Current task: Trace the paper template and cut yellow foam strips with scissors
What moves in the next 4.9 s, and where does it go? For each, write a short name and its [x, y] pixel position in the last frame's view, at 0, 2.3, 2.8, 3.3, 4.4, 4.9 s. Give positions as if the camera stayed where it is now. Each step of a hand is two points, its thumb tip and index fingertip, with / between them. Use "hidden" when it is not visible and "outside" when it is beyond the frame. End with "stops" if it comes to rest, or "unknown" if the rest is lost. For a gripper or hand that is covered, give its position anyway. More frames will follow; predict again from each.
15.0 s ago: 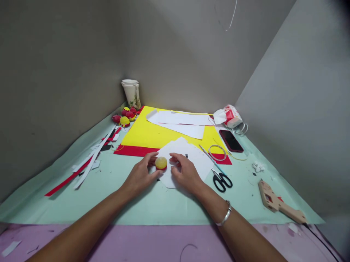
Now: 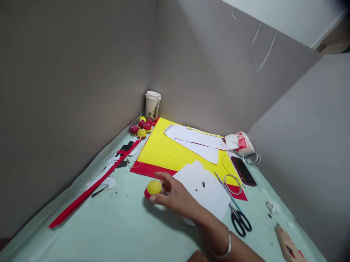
yellow and red egg-shaped ball: [154, 189] [132, 188] stops
right hand: [148, 202]/[153, 176] [177, 206]/[176, 185] [188, 212]/[189, 194] [190, 211]/[190, 196] [201, 197]/[201, 191] [201, 198]/[200, 192]

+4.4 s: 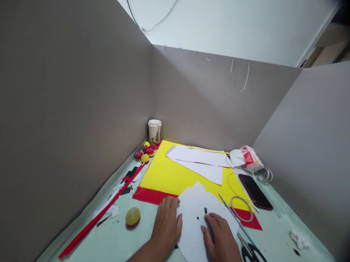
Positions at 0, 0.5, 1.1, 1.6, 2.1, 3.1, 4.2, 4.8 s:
white paper sheet with cut edges: [200, 218] [200, 218] [200, 218] [200, 218] [200, 218] [201, 233] [202, 236] [197, 239]
left hand: [177, 214]/[181, 205] [178, 216]/[182, 208] [180, 215]/[183, 208] [181, 209]/[179, 200] [180, 209]/[179, 201] [178, 208]/[176, 204] [180, 211]/[180, 213] [179, 212]/[179, 214]
right hand: [205, 226]/[206, 218] [205, 227]/[205, 219] [206, 228]/[206, 220] [207, 227]/[205, 218] [211, 226]/[209, 215] [233, 218]/[226, 209] [195, 231]/[184, 218] [205, 231]/[192, 226]

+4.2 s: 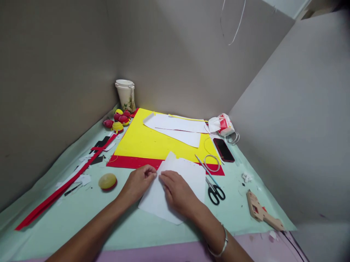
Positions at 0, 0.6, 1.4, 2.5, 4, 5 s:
white paper sheet with cut edges: [174, 189] [170, 192] [169, 195] [171, 196] [172, 204] [177, 185]
small black scrap: [179, 171] [179, 171] [179, 171] [163, 196] [164, 200] [164, 200]
left hand: [155, 174]/[156, 175] [154, 175]/[154, 176] [150, 177]/[151, 177] [152, 177]/[152, 176] [163, 183]/[162, 172] [158, 178]/[157, 172]
right hand: [169, 186]/[159, 179] [178, 185]/[166, 184] [187, 197]/[178, 197] [171, 197]/[159, 189] [181, 164]/[178, 162] [174, 133]/[175, 129]

